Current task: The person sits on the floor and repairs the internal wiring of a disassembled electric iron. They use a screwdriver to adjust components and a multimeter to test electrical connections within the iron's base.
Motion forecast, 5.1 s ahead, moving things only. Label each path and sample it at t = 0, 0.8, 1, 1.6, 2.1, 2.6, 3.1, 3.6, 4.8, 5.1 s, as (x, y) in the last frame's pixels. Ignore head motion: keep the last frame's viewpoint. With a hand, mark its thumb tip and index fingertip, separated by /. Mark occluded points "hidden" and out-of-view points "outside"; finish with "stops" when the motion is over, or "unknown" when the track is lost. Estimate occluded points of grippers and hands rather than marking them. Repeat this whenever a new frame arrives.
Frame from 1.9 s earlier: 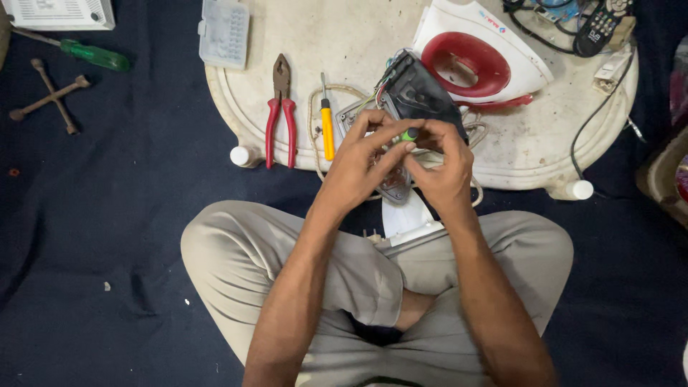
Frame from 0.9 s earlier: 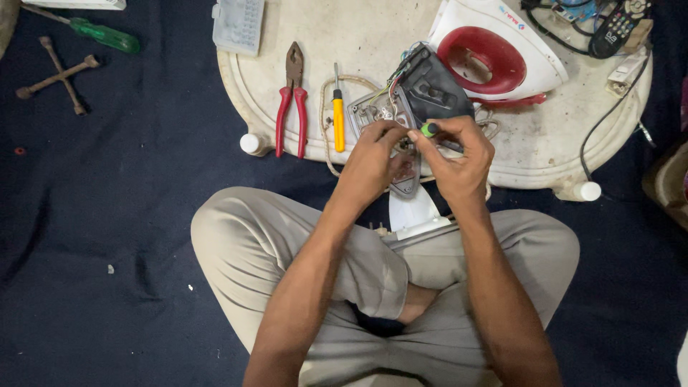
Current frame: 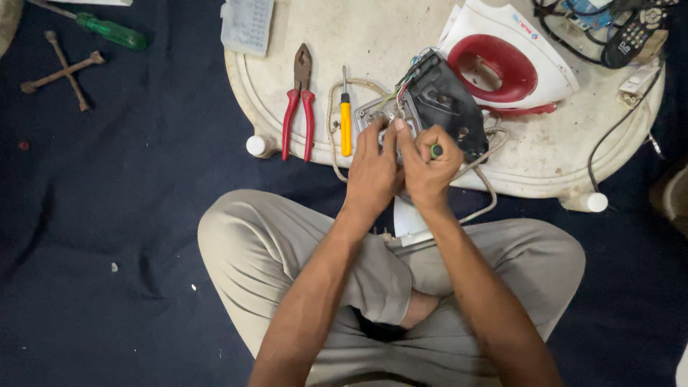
small lime-green screwdriver with black cap: (434, 152) (430, 137) (432, 135) (430, 131) (413, 140) (419, 144) (420, 140) (422, 134) (424, 130) (422, 135)
left hand: (405, 163)/(396, 122) (403, 170)/(389, 112) (403, 169)/(388, 113) (400, 169)/(390, 112) (403, 163)/(388, 113) (396, 158)/(391, 115) (391, 156)/(391, 114) (400, 167)/(390, 112) (407, 168)/(388, 114) (411, 172)/(389, 114)
right hand: (402, 127)/(424, 155) (400, 123)/(423, 146) (400, 123)/(421, 146) (418, 120)/(416, 134) (422, 129)/(413, 121) (438, 123)/(417, 136) (434, 122)/(414, 140) (434, 116)/(420, 139) (439, 111)/(419, 131) (439, 115)/(426, 118)

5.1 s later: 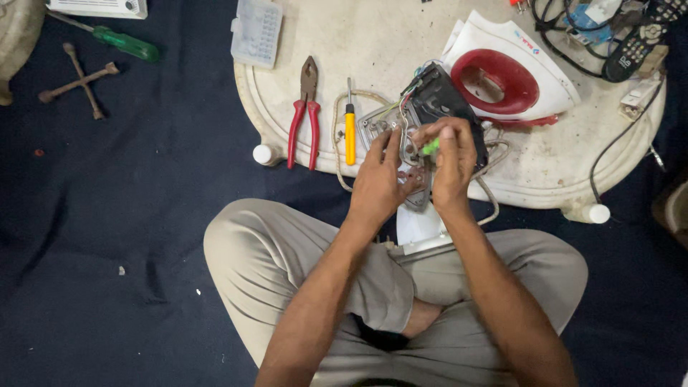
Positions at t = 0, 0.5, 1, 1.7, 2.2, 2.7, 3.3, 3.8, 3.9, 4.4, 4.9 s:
small lime-green screwdriver with black cap: (429, 148) (423, 153) (435, 147) (464, 143) (386, 122) (376, 130) (369, 127) (394, 145) (409, 151) (412, 153) (419, 145)
left hand: (418, 183)/(397, 126) (390, 158)/(389, 137) (369, 147)/(362, 134) (402, 160)/(400, 143) (397, 154)/(388, 134) (390, 152)/(378, 144) (386, 153)/(375, 147) (398, 164)/(391, 152) (400, 167)/(396, 153) (402, 166)/(398, 153) (393, 141)/(399, 125)
right hand: (447, 129)/(433, 131) (427, 138)/(428, 135) (421, 151)/(420, 137) (461, 135)/(460, 129) (435, 164)/(435, 149) (405, 178)/(403, 159) (403, 177)/(400, 163) (409, 171)/(408, 155) (410, 169)/(418, 145) (403, 163)/(411, 149) (409, 153)/(422, 145)

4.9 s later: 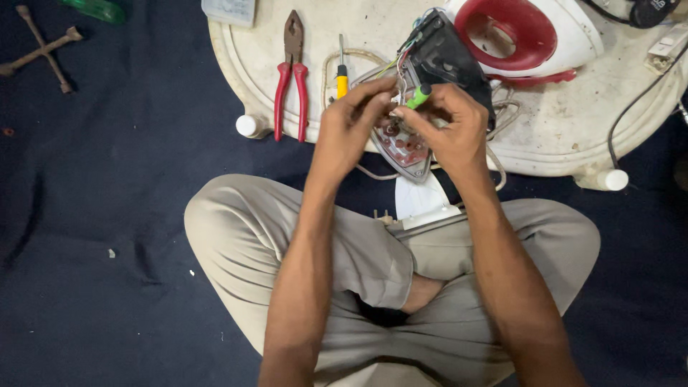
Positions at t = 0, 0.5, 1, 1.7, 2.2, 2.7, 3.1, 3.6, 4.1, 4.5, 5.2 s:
small lime-green screwdriver with black cap: (415, 100) (411, 109) (407, 108) (411, 106) (410, 107) (411, 109) (412, 105) (414, 106) (416, 107) (435, 94) (477, 79)
grey metal iron soleplate with wiring: (397, 124) (397, 124) (397, 124) (397, 124) (397, 124) (397, 124) (397, 124) (397, 124) (397, 124) (387, 110) (405, 114)
left hand: (385, 97)/(392, 77) (411, 118)/(417, 86) (410, 118)/(410, 91) (416, 114)/(411, 89) (414, 118)/(410, 89) (412, 119)/(417, 89) (410, 112)/(415, 87) (410, 115)/(414, 87) (414, 119)/(415, 88) (377, 116)/(359, 88) (409, 121)/(394, 104)
right hand: (403, 110)/(419, 101) (406, 117)/(416, 106) (407, 122)/(414, 112) (409, 124)/(407, 115) (407, 123)/(405, 115) (403, 118)/(418, 106) (404, 116)/(414, 107) (403, 117)/(416, 108) (405, 115)/(419, 104) (418, 97)/(423, 91) (471, 76)/(471, 68)

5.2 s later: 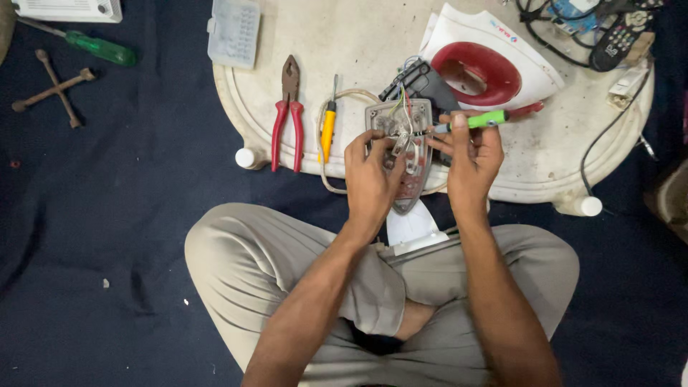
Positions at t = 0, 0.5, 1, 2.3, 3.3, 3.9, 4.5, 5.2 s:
small lime-green screwdriver with black cap: (464, 124) (468, 127) (482, 122) (472, 121) (447, 125) (454, 124) (456, 124) (466, 123)
left hand: (404, 158)/(391, 143) (407, 155)/(397, 136) (406, 156)/(395, 140) (406, 161)/(392, 148) (400, 152)/(388, 151) (400, 156)/(386, 152) (401, 160)/(388, 161) (405, 162)/(388, 158)
right hand: (460, 121)/(459, 114) (461, 125)/(464, 116) (479, 117)/(479, 111) (464, 117)/(466, 109) (437, 126)/(437, 119) (446, 122)/(443, 117) (455, 120)/(451, 116) (454, 119)/(452, 110)

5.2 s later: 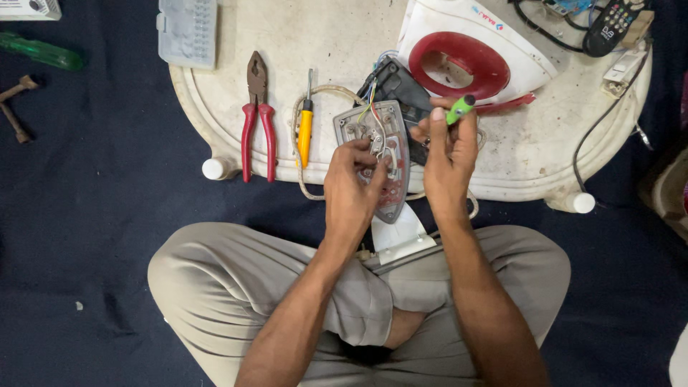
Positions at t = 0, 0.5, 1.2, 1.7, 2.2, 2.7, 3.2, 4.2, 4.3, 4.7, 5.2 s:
small lime-green screwdriver with black cap: (451, 116) (401, 125) (425, 130) (429, 124) (414, 132) (410, 131) (415, 130) (417, 125) (415, 126) (390, 152) (406, 140)
left hand: (386, 162)/(368, 159) (375, 166)/(362, 163) (388, 163)/(372, 143) (391, 164)/(385, 133) (387, 162)/(377, 139) (385, 163)/(371, 127) (343, 163)/(344, 149) (364, 168)/(371, 156) (369, 178)/(380, 160) (375, 180)/(367, 168) (364, 162)/(360, 150)
right hand: (438, 113)/(435, 101) (392, 128)/(401, 111) (414, 130)/(421, 114) (412, 126)/(411, 115) (401, 142)/(412, 120) (399, 142)/(407, 122) (403, 136)/(407, 125) (395, 138)/(403, 131) (394, 137)/(402, 131) (376, 160)/(385, 140) (388, 151)/(398, 144)

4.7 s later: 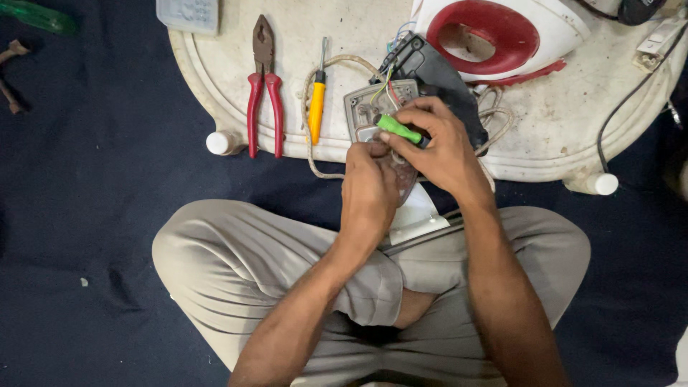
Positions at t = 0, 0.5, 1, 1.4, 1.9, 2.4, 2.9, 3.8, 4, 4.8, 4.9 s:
small lime-green screwdriver with black cap: (402, 131) (420, 118) (424, 111) (434, 96) (443, 94) (418, 98) (411, 101) (411, 104) (410, 105) (402, 102) (401, 103)
left hand: (385, 160)/(377, 148) (373, 142)/(369, 128) (374, 131)/(365, 128) (370, 136)/(363, 130) (409, 163)/(379, 136) (378, 143)/(368, 132) (381, 140)/(368, 129) (382, 139)/(369, 130) (382, 139)/(369, 130) (391, 143)/(379, 128) (390, 143)/(380, 128)
right hand: (386, 139)/(397, 118) (400, 130)/(410, 122) (411, 120)/(422, 109) (420, 103)/(420, 94) (437, 99)/(440, 76) (406, 107)/(406, 88) (400, 108)/(402, 90) (400, 112)/(402, 94) (399, 113)/(400, 97) (392, 111)/(392, 90) (392, 112)/(391, 93)

